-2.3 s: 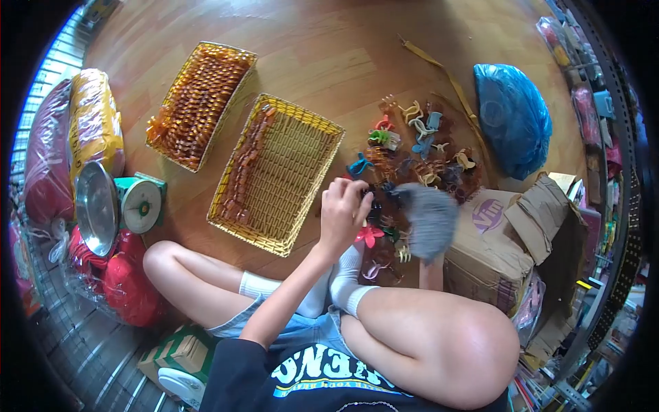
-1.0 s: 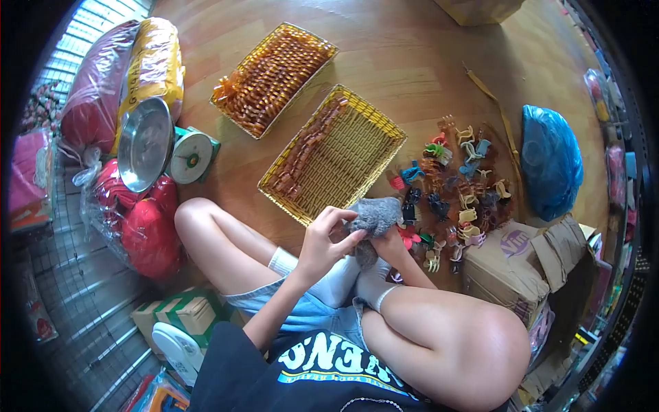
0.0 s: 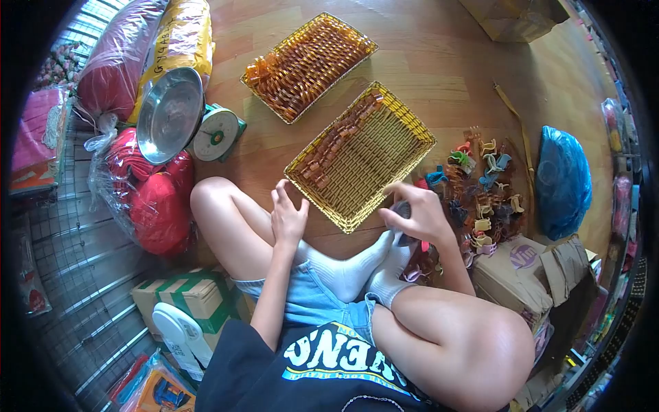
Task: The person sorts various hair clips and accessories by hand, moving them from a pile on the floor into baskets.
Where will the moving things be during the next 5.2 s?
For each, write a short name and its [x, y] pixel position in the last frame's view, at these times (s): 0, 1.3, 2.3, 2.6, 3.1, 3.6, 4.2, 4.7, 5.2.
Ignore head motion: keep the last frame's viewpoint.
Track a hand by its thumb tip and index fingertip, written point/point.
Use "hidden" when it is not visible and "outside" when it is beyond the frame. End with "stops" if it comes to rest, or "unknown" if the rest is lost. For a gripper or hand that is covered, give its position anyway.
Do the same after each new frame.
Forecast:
gray cloth: [402, 216] [362, 202] [485, 227] [477, 235] [471, 213] [403, 190] [385, 207] [376, 198] [365, 197]
amber hair clip: hidden hidden hidden hidden [445, 172] [417, 189] [371, 216] [359, 229] [356, 207]
left hand: [304, 199]/[285, 184] [326, 194]/[320, 180] [433, 213]/[435, 207] [455, 182]/[456, 166] [438, 186]/[437, 181] [368, 221]/[362, 204] [373, 233]/[364, 202] [365, 237]/[362, 214] [375, 234]/[365, 210]
right hand: [384, 211]/[390, 195] [342, 177]/[341, 167] [492, 238]/[490, 222] [494, 250]/[492, 232] [493, 223]/[482, 206] [398, 208]/[395, 192] [371, 227]/[374, 200] [377, 210]/[375, 197] [375, 213]/[370, 204]

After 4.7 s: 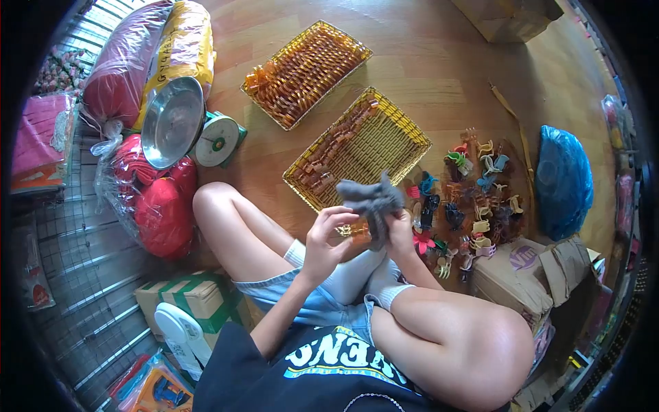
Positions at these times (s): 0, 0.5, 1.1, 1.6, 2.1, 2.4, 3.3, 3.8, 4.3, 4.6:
gray cloth: [373, 201] [361, 201] [374, 171] [354, 182] [352, 172] [360, 162] [502, 251] [477, 230] [472, 221] [463, 220]
amber hair clip: [352, 230] [351, 209] [350, 180] [334, 171] stops
amber hair clip: hidden hidden hidden hidden hidden hidden hidden [445, 190] [426, 205] [420, 211]
left hand: [359, 238]/[355, 216] [370, 236]/[359, 213] [359, 185]/[346, 169] [326, 198]/[324, 177] [328, 185]/[324, 158] [323, 182]/[316, 155] [439, 221]/[442, 210] [430, 216]/[434, 192] [441, 198]/[439, 196] [427, 189]/[430, 207]
right hand: [373, 213]/[371, 200] [370, 215]/[365, 207] [362, 190]/[359, 167] [343, 172]/[341, 164] [344, 170]/[342, 159] [342, 175]/[341, 159] [508, 248]/[510, 232] [495, 241]/[491, 227] [497, 221]/[484, 205] [495, 213]/[477, 200]

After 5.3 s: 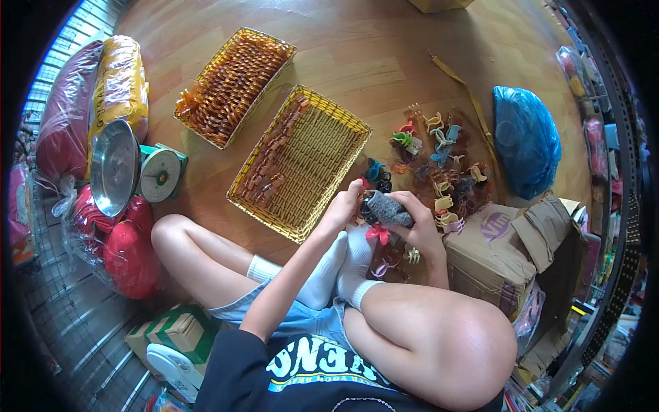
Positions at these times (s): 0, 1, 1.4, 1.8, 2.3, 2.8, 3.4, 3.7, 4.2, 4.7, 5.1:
gray cloth: [388, 209] [345, 188] [331, 200] [345, 195] [342, 197] [371, 191] [357, 199] [371, 193] [442, 194] [424, 205] [410, 205]
amber hair clip: [361, 204] [339, 213] [331, 217] [323, 220] [311, 192] [301, 167] [287, 162] [286, 164] stops
left hand: [357, 179]/[370, 200] [350, 220]/[343, 189] [334, 233]/[328, 209] [331, 232]/[322, 206] [334, 224]/[346, 202] [303, 177]/[307, 163] [280, 170]/[289, 162] [283, 162]/[296, 153] [397, 405]/outside [450, 370]/[381, 342] [430, 348]/[461, 334]
right hand: [385, 226]/[390, 198] [391, 186]/[361, 186] [326, 218]/[319, 201] [342, 200]/[333, 187] [337, 217]/[333, 208] [373, 183]/[371, 179] [355, 192]/[356, 184] [372, 186]/[371, 184] [474, 186]/[454, 177] [427, 198]/[431, 200] [408, 217]/[412, 205]

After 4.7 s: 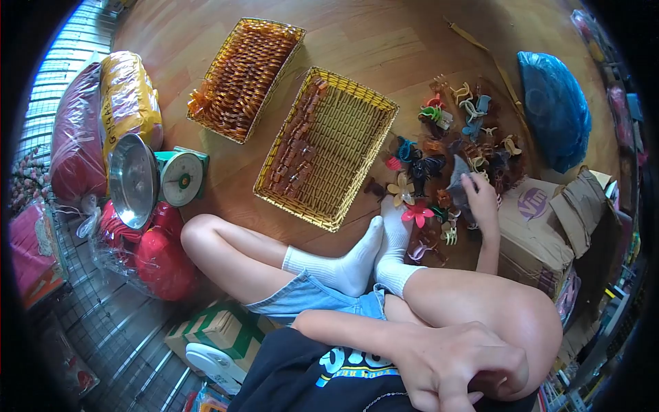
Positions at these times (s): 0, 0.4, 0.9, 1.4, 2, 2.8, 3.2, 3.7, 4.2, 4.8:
gray cloth: [459, 183] [444, 184] [417, 195] [421, 159] [381, 189] [379, 183] [389, 172] [363, 172] [375, 164] [492, 174]
amber hair clip: hidden hidden [401, 208] [372, 183] [367, 190] [349, 173] [340, 164] [320, 138] stops
left hand: [484, 378]/[414, 375] [467, 358]/[499, 351] [389, 206]/[399, 184] [370, 189]/[366, 165] [370, 184]/[375, 160] [375, 202]/[372, 169] [350, 168]/[341, 141] [322, 178]/[310, 155] [320, 185]/[311, 162] [453, 184]/[456, 175]
right hand: [462, 177]/[467, 178] [443, 197]/[447, 184] [429, 162]/[411, 163] [427, 175]/[418, 148] [377, 184]/[378, 179] [377, 181]/[376, 171] [392, 159]/[397, 137] [325, 146]/[329, 133] [361, 143]/[366, 121] [508, 181]/[499, 163]

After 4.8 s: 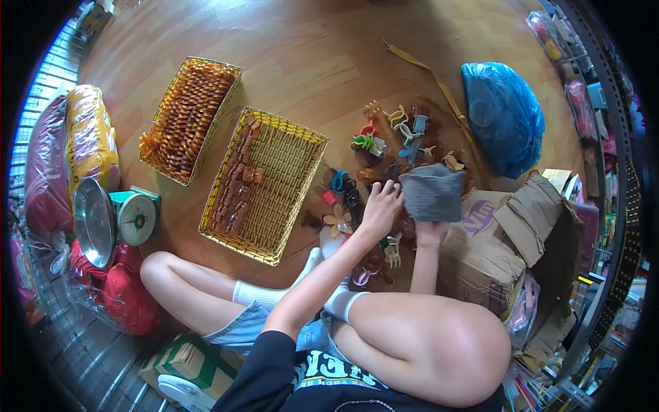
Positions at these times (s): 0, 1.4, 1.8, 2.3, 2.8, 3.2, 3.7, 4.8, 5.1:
gray cloth: [432, 194] [336, 207] [303, 221] [333, 199] [316, 218] [328, 217] [320, 219] [276, 199] [276, 199]
amber hair clip: hidden [310, 240] [290, 236] [303, 225] [278, 218] [292, 223] [270, 216] [262, 166] [261, 165]
left hand: [390, 208]/[393, 200] [328, 258]/[312, 222] [299, 231]/[284, 215] [307, 236]/[290, 213] [296, 223]/[274, 197] [301, 235]/[290, 201] [279, 218]/[272, 205] [277, 199]/[260, 187] [276, 199]/[255, 186]
right hand: [450, 199]/[438, 182] [328, 216]/[321, 203] [309, 235]/[299, 213] [328, 201]/[320, 192] [319, 216]/[304, 201] [314, 216]/[314, 196] [311, 214]/[309, 192] [266, 173]/[264, 157] [265, 174]/[263, 155]

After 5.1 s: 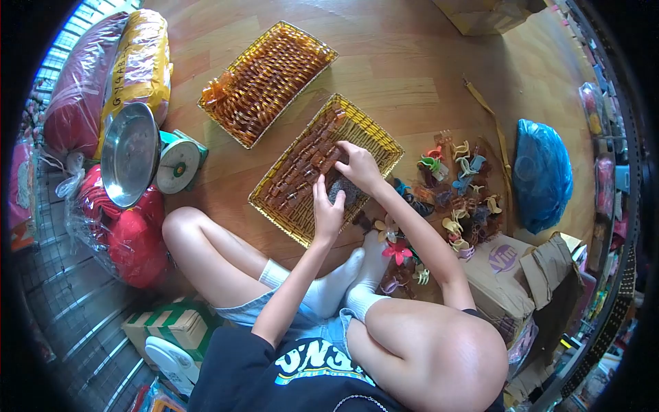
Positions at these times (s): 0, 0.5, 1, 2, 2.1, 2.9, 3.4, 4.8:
gray cloth: [343, 192] [476, 198] [487, 234] [397, 203] [416, 202] [376, 208] [371, 225] [367, 176]
amber hair clip: hidden hidden hidden [389, 234] [385, 219] [371, 223] [351, 237] [362, 146]
left hand: [341, 191]/[321, 172] [346, 204]/[333, 185] [458, 202]/[462, 194] [390, 236]/[390, 220] [385, 230]/[379, 209] [367, 240]/[369, 212] [363, 249]/[365, 225] [358, 194]/[349, 172]
right hand: [335, 163]/[338, 144] [486, 193]/[480, 183] [505, 239]/[504, 225] [400, 207]/[400, 207] [435, 197]/[418, 195] [399, 219]/[377, 208] [360, 236]/[364, 221] [364, 148]/[364, 137]

